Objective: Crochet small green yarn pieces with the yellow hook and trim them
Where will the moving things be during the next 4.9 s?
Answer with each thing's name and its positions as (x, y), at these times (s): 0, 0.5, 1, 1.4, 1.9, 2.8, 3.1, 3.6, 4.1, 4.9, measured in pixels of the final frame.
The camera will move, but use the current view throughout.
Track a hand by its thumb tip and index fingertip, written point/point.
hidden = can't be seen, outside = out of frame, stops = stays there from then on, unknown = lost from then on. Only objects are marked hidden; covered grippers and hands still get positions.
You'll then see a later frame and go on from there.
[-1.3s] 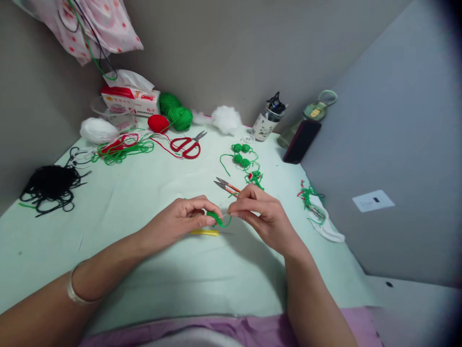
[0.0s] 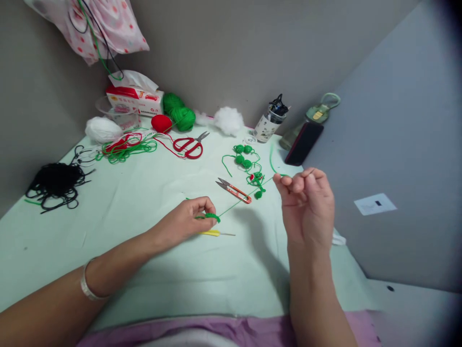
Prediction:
small green crocheted piece: (212, 217) (218, 215) (218, 218) (219, 219) (220, 220) (218, 215) (211, 212) (215, 216) (219, 217) (221, 220)
left hand: (220, 221)/(211, 221) (222, 218)/(220, 216) (222, 219)/(221, 218) (221, 222)/(222, 222) (221, 222)/(223, 222) (222, 215)/(219, 216) (219, 216)/(213, 215) (221, 219)/(213, 218) (222, 220)/(220, 217) (223, 222)/(223, 222)
right hand: (297, 174)/(296, 180) (240, 205)/(232, 207) (240, 206)/(231, 209) (240, 207)/(231, 211) (241, 209)/(232, 212) (229, 211)/(220, 208) (221, 217)/(212, 217) (302, 178)/(299, 184) (242, 206)/(234, 209) (239, 211)/(230, 215)

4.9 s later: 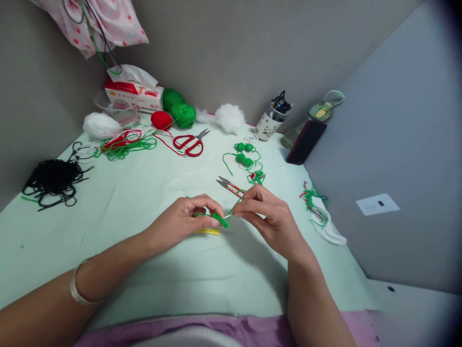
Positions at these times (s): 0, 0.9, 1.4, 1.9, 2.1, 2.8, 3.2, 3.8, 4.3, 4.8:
small green crocheted piece: (220, 220) (213, 213) (217, 214) (218, 214) (218, 214) (218, 217) (218, 218) (216, 210) (216, 216) (218, 219)
metal yarn needle: (228, 216) hidden hidden (227, 211) (228, 211) (226, 213) (224, 215) (250, 204) (277, 193) (242, 199)
left hand: (223, 221)/(223, 221) (219, 214)/(213, 213) (221, 218)/(216, 217) (219, 215)/(220, 213) (218, 213)/(219, 213) (219, 215)/(221, 215) (220, 216)/(220, 216) (218, 210)/(214, 211) (220, 218)/(213, 216) (219, 219)/(216, 218)
right hand: (239, 211)/(230, 214) (221, 216)/(210, 214) (309, 174)/(304, 180) (239, 207)/(231, 209) (239, 208)/(230, 210) (232, 212)/(224, 213) (229, 213)/(222, 215) (225, 212)/(215, 197) (275, 191)/(269, 197) (253, 201)/(249, 201)

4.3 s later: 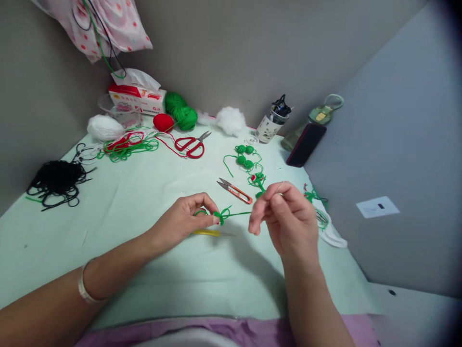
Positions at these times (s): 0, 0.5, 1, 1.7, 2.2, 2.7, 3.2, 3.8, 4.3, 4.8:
metal yarn needle: (279, 195) (244, 201) (229, 215) (227, 218) (226, 212) (272, 198) (342, 176) (240, 203) (229, 212) (226, 215)
left hand: (222, 219)/(215, 217) (221, 220)/(218, 220) (223, 220)/(220, 219) (224, 224)/(223, 223) (223, 216)/(220, 214) (221, 218)/(215, 219) (223, 217)/(220, 216) (220, 209)/(221, 209) (220, 207)/(221, 209) (220, 211)/(222, 216)
right hand: (277, 193)/(271, 199) (255, 203)/(251, 203) (243, 210)/(233, 213) (237, 214)/(229, 217) (231, 211)/(226, 212) (228, 218)/(215, 219) (316, 183)/(308, 193) (246, 204)/(242, 206) (240, 210)/(231, 212) (235, 213)/(227, 215)

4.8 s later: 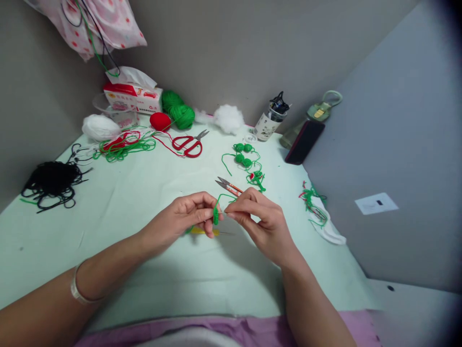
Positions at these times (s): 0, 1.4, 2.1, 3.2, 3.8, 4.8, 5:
small green crocheted piece: (216, 215) (217, 222) (215, 210) (214, 216) (215, 227) (205, 197) (205, 196)
metal yarn needle: (223, 214) (335, 172) (224, 210) (219, 209) (233, 190) (298, 170) (291, 174)
left hand: (217, 210)/(219, 215) (220, 218)/(216, 219) (215, 206)/(217, 208) (218, 209)/(214, 211) (221, 219)/(214, 221) (211, 198)/(209, 201) (210, 197)/(211, 199)
right hand: (232, 212)/(224, 214) (323, 179)/(316, 189) (238, 210)/(227, 211) (222, 211)/(219, 217) (238, 194)/(237, 201) (289, 173)/(286, 172) (282, 178)/(277, 177)

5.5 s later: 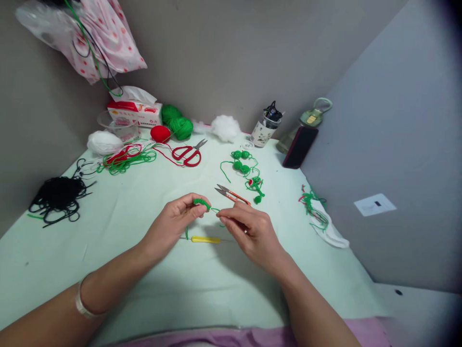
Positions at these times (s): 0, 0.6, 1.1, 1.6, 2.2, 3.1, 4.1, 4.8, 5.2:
small green crocheted piece: (202, 203) (207, 211) (210, 212) (210, 215) (221, 237) (198, 205) (195, 196) (190, 190) (198, 200)
metal yarn needle: (218, 221) (216, 218) hidden hidden (234, 197) hidden (214, 192) stops
orange thread snips: (234, 196) (234, 196) (234, 196) (234, 196) (234, 196) (234, 196) (231, 195) (241, 187) (204, 217)
left hand: (208, 204)/(209, 208) (214, 214)/(214, 216) (214, 212)/(212, 212) (214, 215)/(213, 216) (225, 239)/(223, 242) (203, 199)/(201, 199) (199, 193)/(201, 189) (194, 189)/(194, 185) (205, 210)/(207, 198)
right hand: (223, 219)/(215, 221) (218, 218)/(212, 223) (217, 216)/(217, 222) (219, 217)/(217, 214) (241, 194)/(241, 202) (237, 200)/(237, 197) (242, 203)/(237, 198) (254, 195)/(249, 187) (215, 226)/(208, 210)

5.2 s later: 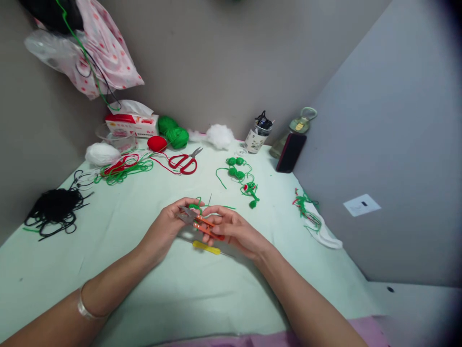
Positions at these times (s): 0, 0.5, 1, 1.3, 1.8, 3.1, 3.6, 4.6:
small green crocheted piece: (194, 207) (195, 205) (199, 210) (199, 211) (187, 201) (152, 172) stops
orange thread snips: (200, 223) (218, 209) (219, 215) (218, 216) (221, 216) (224, 229) stops
green yarn strand: hidden hidden hidden hidden (209, 204) (209, 204) (209, 204) (239, 200)
left hand: (202, 217)/(203, 205) (203, 208)/(203, 201) (206, 213)/(206, 205) (206, 215)/(209, 207) (196, 201)/(198, 197) (176, 187)/(175, 183) (204, 211)/(205, 205) (238, 201)/(235, 211)
right hand: (211, 231)/(204, 216) (216, 213)/(212, 212) (208, 219)/(204, 214) (208, 220)/(204, 214) (219, 216)/(216, 217) unknown

